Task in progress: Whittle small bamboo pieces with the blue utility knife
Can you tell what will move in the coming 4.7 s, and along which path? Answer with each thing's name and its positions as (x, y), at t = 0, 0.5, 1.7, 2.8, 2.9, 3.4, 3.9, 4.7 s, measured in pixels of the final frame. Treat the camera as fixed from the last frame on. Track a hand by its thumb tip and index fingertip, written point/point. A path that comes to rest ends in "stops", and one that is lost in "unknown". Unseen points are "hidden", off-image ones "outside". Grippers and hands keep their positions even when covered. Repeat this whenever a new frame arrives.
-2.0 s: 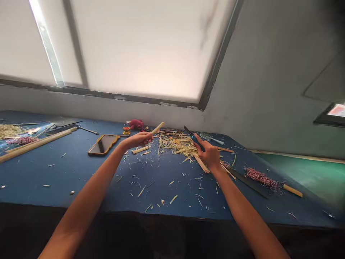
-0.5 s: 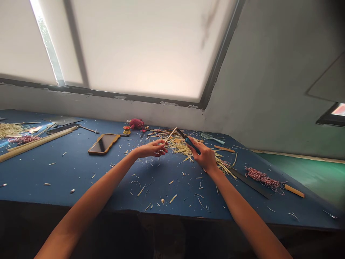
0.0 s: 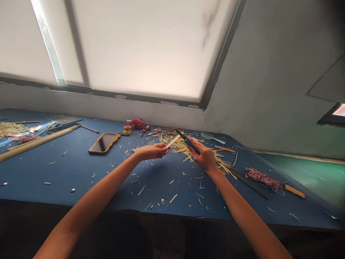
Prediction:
small flat bamboo strip: (172, 142) (169, 139) (173, 137) (171, 141) (172, 141) (170, 142) (142, 131) (167, 134)
blue utility knife: (188, 142) (187, 142) (179, 147) (181, 144) (183, 145) (185, 146) (213, 141) (182, 145)
left hand: (170, 149)/(169, 151) (172, 150)/(168, 149) (173, 149)/(166, 151) (169, 147)/(168, 153) (168, 146)/(168, 152) (160, 149)/(164, 152) (139, 136)/(139, 140) (166, 144)/(163, 145)
right hand: (189, 148)/(189, 136) (189, 148)/(188, 138) (182, 152)/(179, 143) (185, 150)/(183, 139) (186, 149)/(185, 139) (186, 149)/(184, 140) (215, 143)/(218, 138) (186, 151)/(184, 140)

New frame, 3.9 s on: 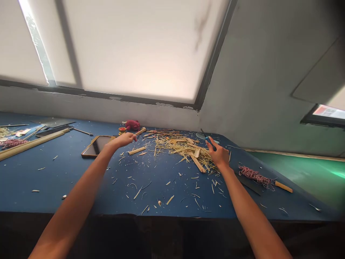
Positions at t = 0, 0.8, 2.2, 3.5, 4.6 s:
small flat bamboo strip: (139, 133) (163, 135) (172, 143) (175, 142) (167, 140)
blue utility knife: (209, 140) (178, 146) (206, 135) (209, 138) (170, 153)
left hand: (135, 138)/(136, 142) (162, 145)/(160, 146) (174, 152)/(170, 157) (171, 150)/(171, 156) (165, 150)/(167, 154)
right hand: (210, 143)/(213, 138) (182, 152)/(180, 141) (206, 140)/(210, 132) (208, 140)/(211, 135) (175, 158)/(171, 148)

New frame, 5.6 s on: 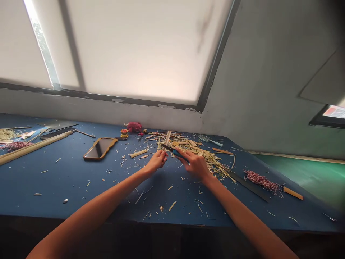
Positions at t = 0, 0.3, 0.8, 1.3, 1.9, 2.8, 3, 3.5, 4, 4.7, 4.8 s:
small flat bamboo strip: (167, 140) (171, 146) (173, 148) (173, 145) (168, 146) (158, 155) (158, 156) (176, 147) (177, 153) (169, 147) (169, 147)
blue utility knife: (176, 153) (181, 149) (199, 141) (179, 153) (225, 140) (189, 151) (190, 150) (205, 151) (202, 151) (177, 154) (177, 154)
left hand: (168, 151)/(168, 156) (171, 154)/(169, 160) (172, 156)/(172, 162) (171, 154)/(169, 160) (170, 154)/(172, 158) (171, 155)/(168, 155) (172, 156)/(171, 155) (159, 142)/(165, 147) (164, 153)/(171, 155) (168, 151)/(167, 158) (167, 151)/(167, 158)
right hand: (179, 158)/(177, 148) (185, 154)/(182, 145) (199, 146)/(201, 136) (185, 156)/(182, 146) (222, 141)/(226, 139) (177, 157)/(178, 156) (179, 157)/(181, 156) (196, 148)/(195, 147) (195, 149)/(193, 148) (179, 159)/(184, 158) (178, 159)/(184, 159)

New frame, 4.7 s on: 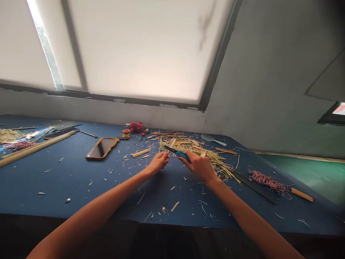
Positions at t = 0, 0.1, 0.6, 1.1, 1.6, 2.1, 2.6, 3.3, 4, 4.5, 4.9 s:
small flat bamboo strip: (171, 146) (171, 146) (173, 149) (170, 145) (177, 148) (171, 145) (179, 149) (167, 148) (171, 146) (166, 148) (172, 144)
blue utility knife: (180, 153) (180, 153) (185, 149) (195, 146) (195, 146) (183, 151) (200, 147) (179, 155) (217, 140) (179, 154) (212, 140)
left hand: (170, 151)/(169, 158) (169, 150)/(169, 158) (173, 153)/(171, 160) (169, 150)/(169, 157) (175, 153)/(173, 160) (170, 150)/(171, 157) (176, 155)/(175, 162) (169, 154)/(171, 160) (168, 153)/(170, 159) (167, 155)/(167, 159) (170, 150)/(172, 157)
right hand: (181, 158)/(186, 157) (181, 159)/(186, 158) (187, 153)/(192, 153) (195, 149)/(199, 149) (194, 150)/(199, 151) (184, 157)/(189, 155) (199, 147)/(203, 148) (180, 161)/(186, 159) (219, 142)/(220, 148) (180, 159)/(185, 159) (211, 144)/(212, 147)

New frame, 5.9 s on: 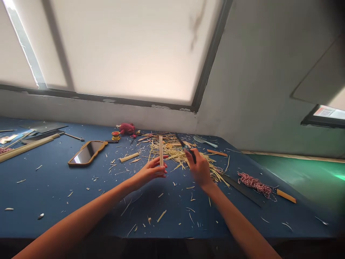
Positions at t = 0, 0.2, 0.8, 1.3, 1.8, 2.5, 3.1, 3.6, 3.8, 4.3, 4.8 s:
small flat bamboo strip: (161, 151) (160, 153) (161, 150) (162, 151) (134, 134) (139, 134) (142, 135) (153, 144) (159, 147) (160, 145) (163, 147)
blue utility knife: (188, 150) (175, 157) (183, 150) (182, 150) (159, 179) (180, 208) (209, 210) (196, 147) (182, 146) (172, 162) (172, 162)
left hand: (166, 168)/(170, 157) (167, 168)/(169, 159) (164, 168)/(166, 160) (165, 167)/(165, 164) (141, 143)/(140, 143) (144, 145)/(143, 145) (147, 146)/(146, 146) (155, 156)/(155, 155) (160, 163)/(160, 158) (160, 163)/(162, 161) (162, 164)/(162, 162)
right hand: (187, 153)/(187, 155) (178, 161)/(178, 161) (183, 155)/(185, 155) (182, 155)/(184, 154) (162, 187)/(163, 177) (188, 208)/(178, 199) (213, 209)/(206, 202) (196, 151)/(195, 144) (184, 151)/(182, 146) (174, 167)/(173, 160) (174, 168)/(172, 160)

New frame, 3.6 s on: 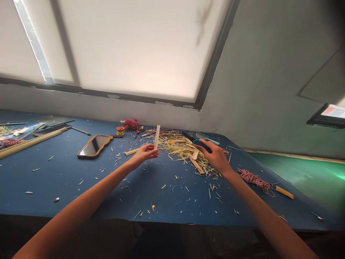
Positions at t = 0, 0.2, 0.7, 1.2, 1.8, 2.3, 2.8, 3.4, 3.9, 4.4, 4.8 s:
small flat bamboo strip: (157, 138) (163, 141) (164, 139) (166, 141) (167, 148) (166, 144) (175, 153) (165, 142) (155, 152) (169, 149) (166, 154)
blue utility knife: (198, 142) (185, 141) (174, 156) (175, 156) (193, 144) (174, 159) (194, 146) (190, 146) (183, 153) (193, 153) (193, 152)
left hand: (159, 150)/(159, 149) (163, 156)/(164, 152) (164, 156)/(165, 155) (165, 157)/(165, 156) (168, 162)/(167, 160) (166, 162)/(165, 159) (170, 170)/(169, 167) (165, 153)/(165, 153) (166, 157)/(166, 156) (157, 143)/(158, 143) (161, 150)/(169, 157)
right hand: (198, 146)/(198, 140) (187, 146)/(185, 141) (177, 160)/(175, 154) (176, 161)/(175, 154) (194, 148)/(193, 144) (177, 164)/(175, 157) (192, 148)/(193, 145) (192, 148)/(191, 147) (172, 161)/(178, 160) (185, 151)/(186, 154) (187, 151)/(185, 153)

